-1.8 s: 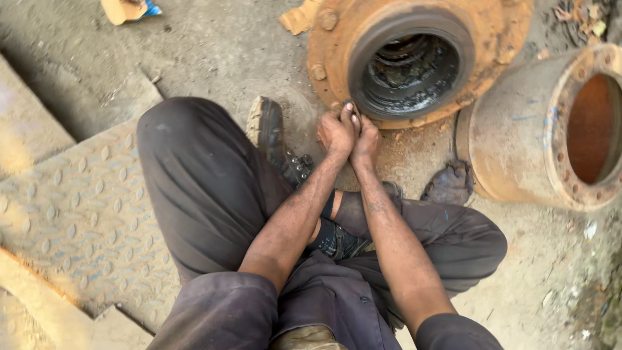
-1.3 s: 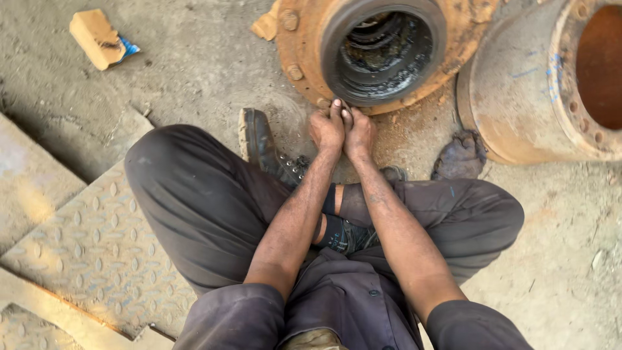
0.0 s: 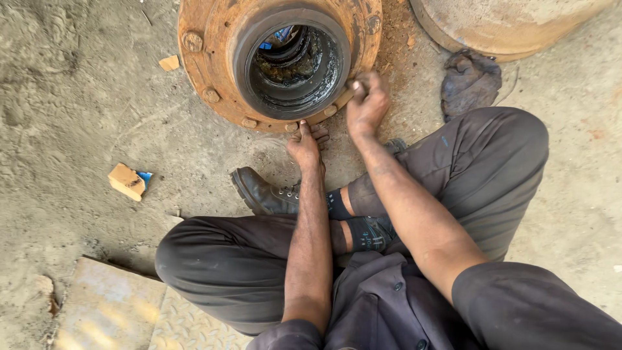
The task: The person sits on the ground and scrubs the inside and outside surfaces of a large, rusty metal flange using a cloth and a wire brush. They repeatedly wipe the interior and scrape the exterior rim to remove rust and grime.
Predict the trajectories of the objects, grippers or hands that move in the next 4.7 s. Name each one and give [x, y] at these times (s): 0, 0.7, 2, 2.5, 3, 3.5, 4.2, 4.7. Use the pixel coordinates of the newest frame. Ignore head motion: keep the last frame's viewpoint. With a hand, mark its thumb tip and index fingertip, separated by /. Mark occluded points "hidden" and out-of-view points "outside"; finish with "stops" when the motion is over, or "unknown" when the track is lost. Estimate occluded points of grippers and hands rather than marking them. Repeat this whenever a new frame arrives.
rusty flanged wheel hub: [282, 47] [282, 47] [282, 47] [278, 16] [282, 13] [281, 17] [277, 23] [281, 17]
small flat metal scraper: [350, 86] [357, 72] outside outside outside outside outside outside
left hand: [303, 121]/[317, 127] [301, 121]/[315, 127] [292, 7]/[302, 16] outside outside outside outside outside
right hand: [360, 87]/[356, 80] [367, 75]/[362, 70] outside outside outside outside outside outside

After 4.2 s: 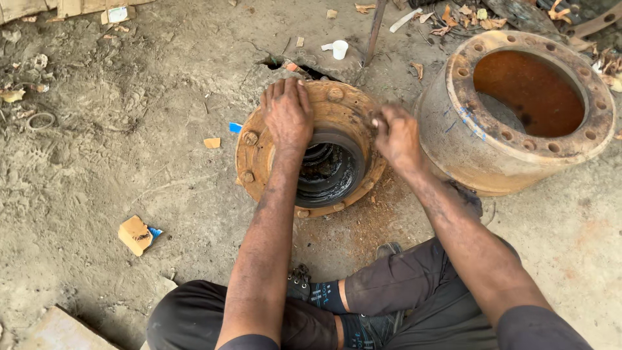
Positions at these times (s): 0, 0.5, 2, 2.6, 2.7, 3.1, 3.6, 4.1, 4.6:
rusty flanged wheel hub: [315, 149] [318, 146] [320, 142] [320, 139] [319, 138] [322, 137] stops
small flat metal scraper: [374, 118] [386, 124] [390, 155] [391, 162] [382, 168] [373, 186] [374, 186] [359, 195] [359, 190]
right hand: [383, 119]/[377, 110] [398, 122]/[393, 117] [398, 159]/[399, 153] [397, 167]/[398, 160] [393, 173]/[392, 167] [378, 191]/[380, 186] [376, 191]/[373, 187] [363, 197]/[359, 204] [359, 190]/[358, 201]

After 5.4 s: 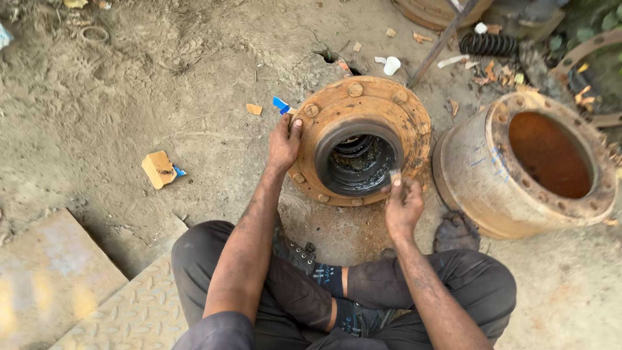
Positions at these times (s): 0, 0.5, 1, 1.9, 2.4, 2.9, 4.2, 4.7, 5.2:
rusty flanged wheel hub: [359, 142] [354, 140] [335, 135] [342, 136] [340, 138] [338, 139] [345, 135] stops
small flat metal scraper: [396, 178] [378, 135] [338, 111] [329, 141] [342, 136] [354, 132] [373, 83] [373, 90] [351, 110]
left hand: [298, 120]/[290, 114] [296, 131]/[288, 128] [305, 146]/[292, 147] [278, 125]/[305, 125] [274, 125]/[306, 126] [271, 124]/[305, 125] [283, 124]/[301, 126] stops
right hand: [396, 183]/[394, 182] [374, 135]/[375, 127] [336, 110]/[340, 106] [333, 136]/[333, 137] [340, 128]/[340, 130] [347, 128]/[349, 124] [375, 87]/[374, 80] [371, 93]/[370, 88] [354, 108]/[353, 106]

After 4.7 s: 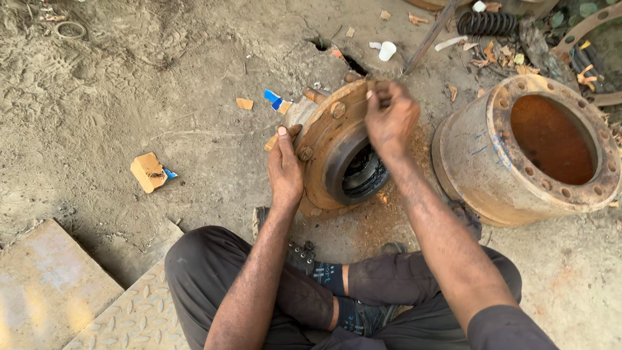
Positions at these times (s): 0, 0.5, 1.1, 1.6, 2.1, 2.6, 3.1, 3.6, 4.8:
small flat metal scraper: [375, 91] [352, 113] [374, 93] [363, 95] [327, 117] [341, 128] [325, 110] [327, 139] [336, 131]
right hand: [373, 94]/[373, 89] [356, 111]/[355, 108] [366, 94]/[362, 95] [361, 101]/[364, 98] [330, 122]/[328, 130] [346, 132]/[345, 139] [325, 121]/[320, 114] [336, 150]/[327, 141] [337, 132]/[337, 130]

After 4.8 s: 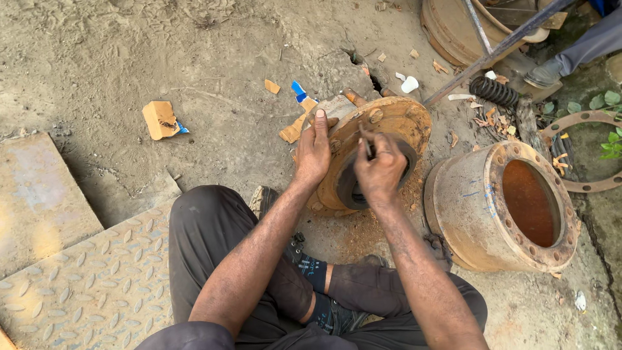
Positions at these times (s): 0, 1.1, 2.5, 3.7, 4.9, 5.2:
small flat metal scraper: [364, 138] [348, 155] [351, 154] [353, 156] [339, 167] [329, 189]
right hand: [365, 139]/[365, 137] [348, 147]/[349, 143] [352, 152]/[350, 147] [352, 156]/[351, 150] [345, 170]/[343, 164] [335, 186]/[332, 183]

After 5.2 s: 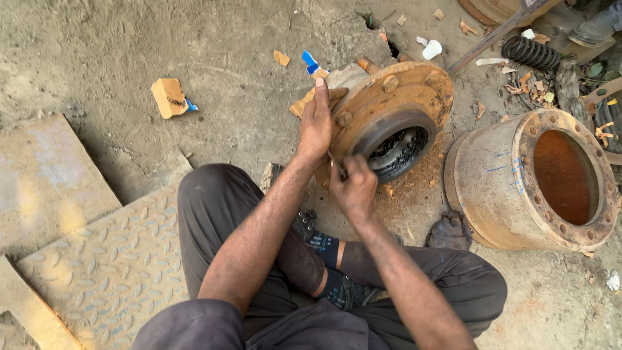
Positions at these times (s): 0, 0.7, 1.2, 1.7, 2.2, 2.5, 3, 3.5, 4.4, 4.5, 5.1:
rusty flanged wheel hub: [383, 122] [383, 122] [381, 122] [381, 124] [374, 123] [366, 128] [358, 130] [356, 128] [371, 117] [370, 118] [386, 115]
small flat metal scraper: [336, 162] [348, 143] [339, 160] [338, 161] [333, 161] [334, 172] [326, 164] [376, 114] [404, 101] [417, 102] [369, 134]
left hand: [319, 83]/[344, 93] [319, 82]/[345, 93] [317, 83]/[343, 93] [317, 83]/[343, 94] [308, 81]/[339, 92] [304, 81]/[337, 94] [301, 79]/[334, 95] [300, 78]/[333, 94] [319, 82]/[332, 89] [326, 84]/[334, 86] [340, 89]/[339, 81]
right hand: [343, 159]/[340, 156] [355, 141]/[350, 140] [345, 155]/[339, 155] [344, 159]/[341, 157] [340, 163]/[338, 157] [336, 169]/[335, 166] [335, 156]/[330, 151] [375, 114]/[375, 108] [401, 102]/[404, 97] [412, 100]/[416, 96] [367, 124]/[370, 124]

